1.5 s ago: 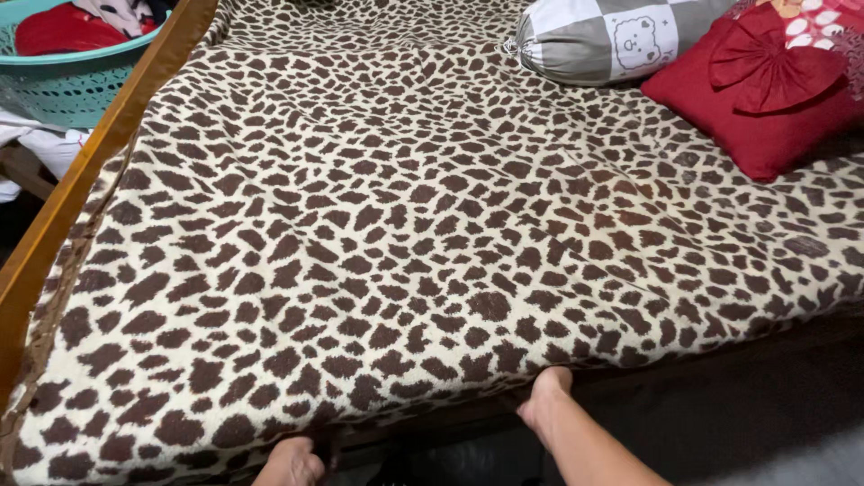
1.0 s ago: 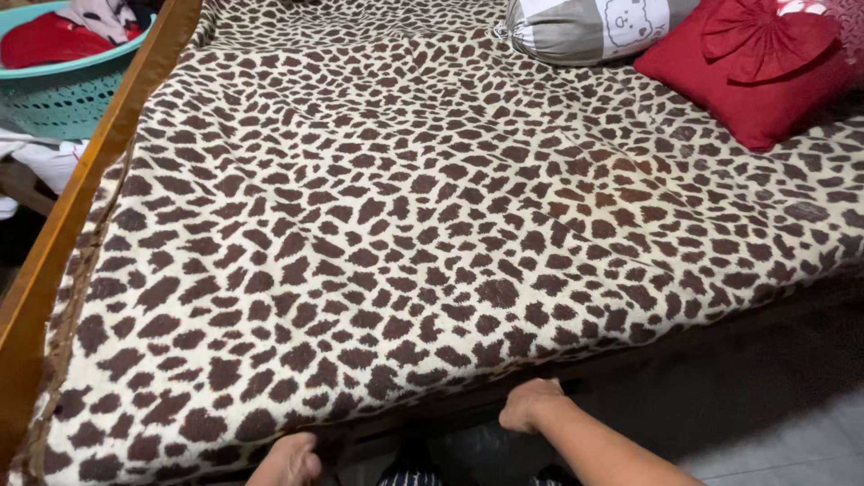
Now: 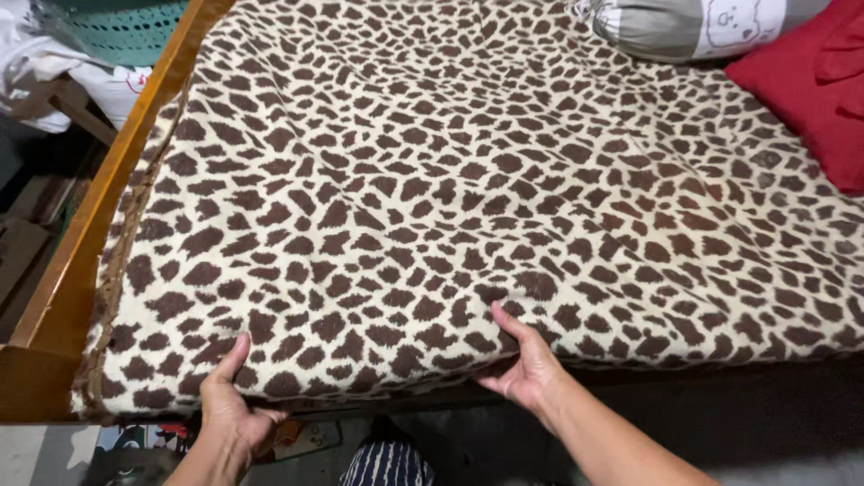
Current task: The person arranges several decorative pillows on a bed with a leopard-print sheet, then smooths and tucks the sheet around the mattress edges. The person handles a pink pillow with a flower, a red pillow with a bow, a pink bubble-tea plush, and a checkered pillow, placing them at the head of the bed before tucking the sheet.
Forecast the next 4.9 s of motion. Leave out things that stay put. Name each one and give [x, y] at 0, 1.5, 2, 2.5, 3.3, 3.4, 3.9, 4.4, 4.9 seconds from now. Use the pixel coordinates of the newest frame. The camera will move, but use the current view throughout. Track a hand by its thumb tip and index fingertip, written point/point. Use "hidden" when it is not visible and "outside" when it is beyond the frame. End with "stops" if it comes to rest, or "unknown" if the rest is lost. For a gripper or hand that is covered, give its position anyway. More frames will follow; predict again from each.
leopard-print sheet: [466, 182] [463, 191] [470, 214] [487, 207] [491, 212] [493, 221] [495, 222] [496, 216] [501, 222]
left hand: [245, 336]/[253, 344] [292, 383]/[311, 388] [339, 466]/[354, 412] [442, 443]/[451, 399] [488, 440]/[488, 403] [489, 435]/[483, 409] [488, 449]/[494, 403] [503, 434]/[497, 400] [504, 449]/[508, 412]
right hand: [493, 309]/[481, 323] [501, 397]/[506, 378] [478, 443]/[496, 403] [523, 447]/[508, 395] [587, 450]/[571, 402] [587, 447]/[572, 400] [609, 437]/[596, 388] [592, 423]/[591, 400] [575, 444]/[564, 392]

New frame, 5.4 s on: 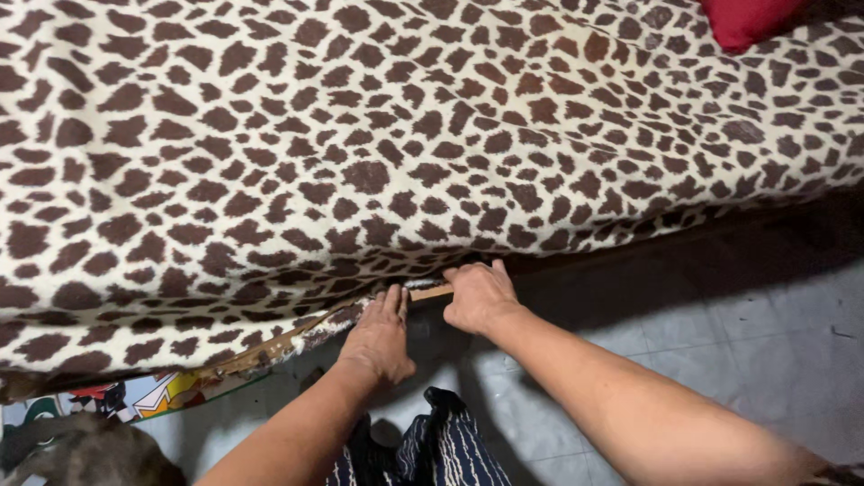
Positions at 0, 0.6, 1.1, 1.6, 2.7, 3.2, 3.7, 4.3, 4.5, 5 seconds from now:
leopard-print sheet: [358, 115] [370, 129] [377, 131] [354, 135] [326, 129] [308, 139] [309, 135] [321, 127] [316, 115] [312, 116]
left hand: [409, 360]/[402, 286] [393, 333]/[395, 300] [394, 343]/[403, 289] [296, 365]/[311, 310] [79, 373]/[82, 367] [211, 335]/[207, 336] [172, 299]/[184, 287] [207, 372]/[209, 371] [203, 362]/[202, 360] [201, 377]/[230, 335]
right hand: [462, 306]/[455, 274] [485, 312]/[490, 305] [508, 307]/[502, 280] [455, 303]/[461, 294] [273, 340]/[255, 323] [267, 369]/[258, 325] [265, 371]/[273, 342] [268, 357]/[287, 355] [274, 350]/[282, 336] [312, 344]/[320, 325]

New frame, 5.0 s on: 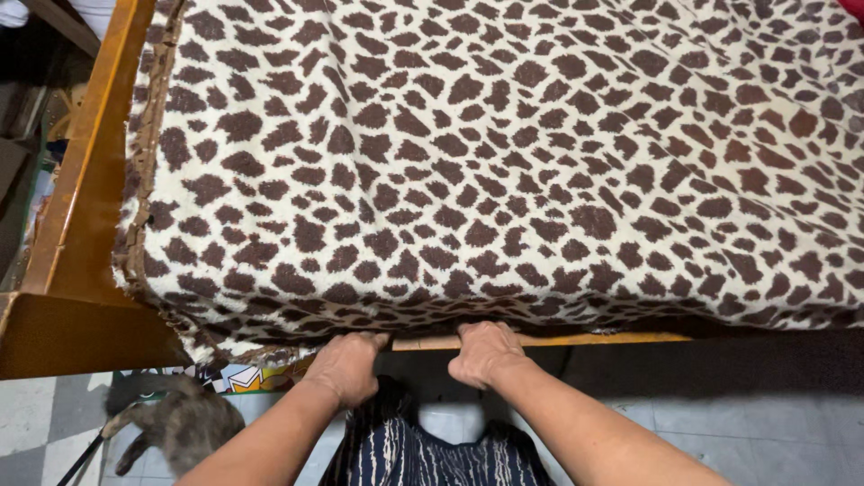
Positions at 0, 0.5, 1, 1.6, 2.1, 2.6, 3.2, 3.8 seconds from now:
leopard-print sheet: [506, 149] [513, 158] [507, 155] [505, 167] [512, 176] [511, 165] [526, 86] [580, 64]
left hand: [365, 375]/[387, 338] [420, 377]/[436, 335] [335, 382]/[340, 338] [273, 326]/[281, 321] [266, 343]/[267, 344] [255, 331]/[269, 324] [206, 264]/[234, 223] [218, 212]/[220, 209]
right hand: [468, 364]/[467, 344] [514, 370]/[504, 342] [496, 361]/[494, 341] [431, 377]/[415, 340] [425, 372]/[422, 338] [408, 377]/[390, 330] [420, 261]/[416, 257] [571, 285]/[566, 235]

